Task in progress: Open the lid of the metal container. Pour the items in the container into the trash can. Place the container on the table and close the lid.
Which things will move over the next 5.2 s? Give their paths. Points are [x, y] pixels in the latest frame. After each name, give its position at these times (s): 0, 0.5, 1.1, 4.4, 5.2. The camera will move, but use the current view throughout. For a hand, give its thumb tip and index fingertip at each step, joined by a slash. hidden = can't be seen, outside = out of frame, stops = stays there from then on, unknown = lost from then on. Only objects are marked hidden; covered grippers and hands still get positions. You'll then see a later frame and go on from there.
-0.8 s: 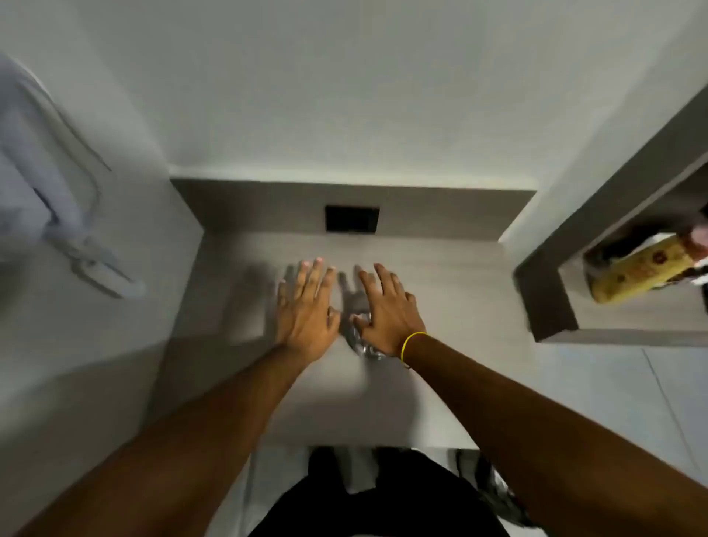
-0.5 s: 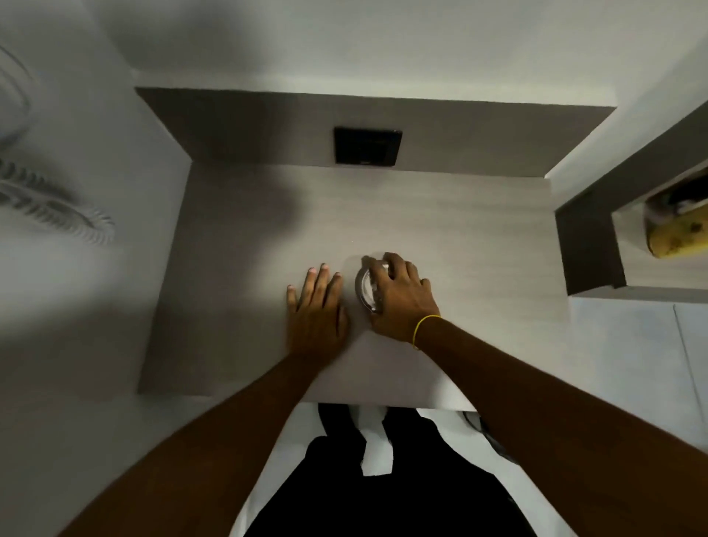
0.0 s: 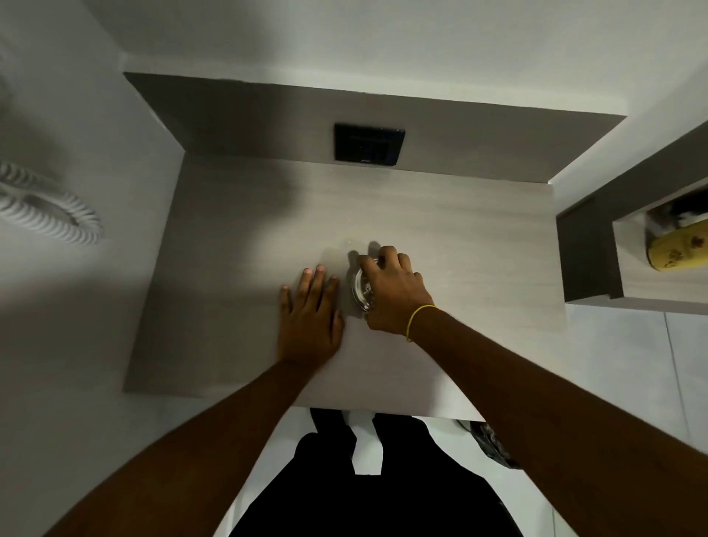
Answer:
round metal lid with center hole: [378, 286] [435, 276] [439, 281] stops
right hand: [366, 319]/[362, 257] [416, 308]/[429, 251] [418, 308]/[436, 254] unknown

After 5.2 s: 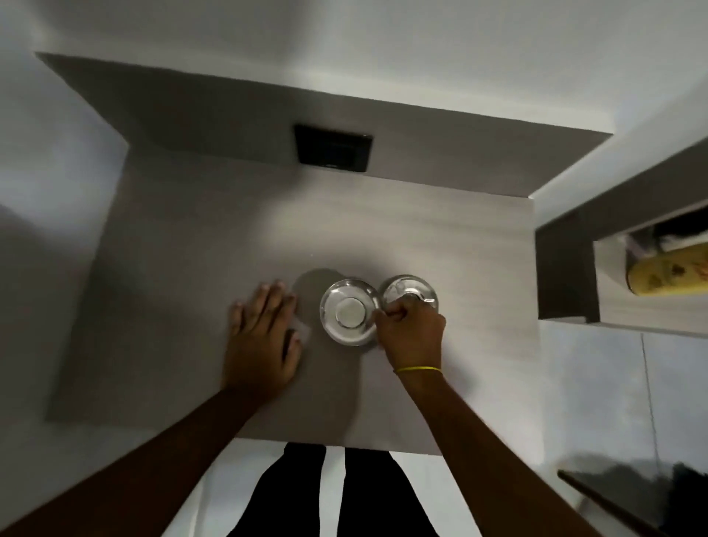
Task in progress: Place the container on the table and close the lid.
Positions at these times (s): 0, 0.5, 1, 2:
round metal lid with center hole: [409, 299] [409, 299] [408, 301] [331, 312]
round shallow metal container: [350, 312] [338, 314] stops
right hand: [380, 316]/[381, 321] [363, 310]/[368, 320] [381, 330]/[394, 279] [307, 340]/[319, 288]

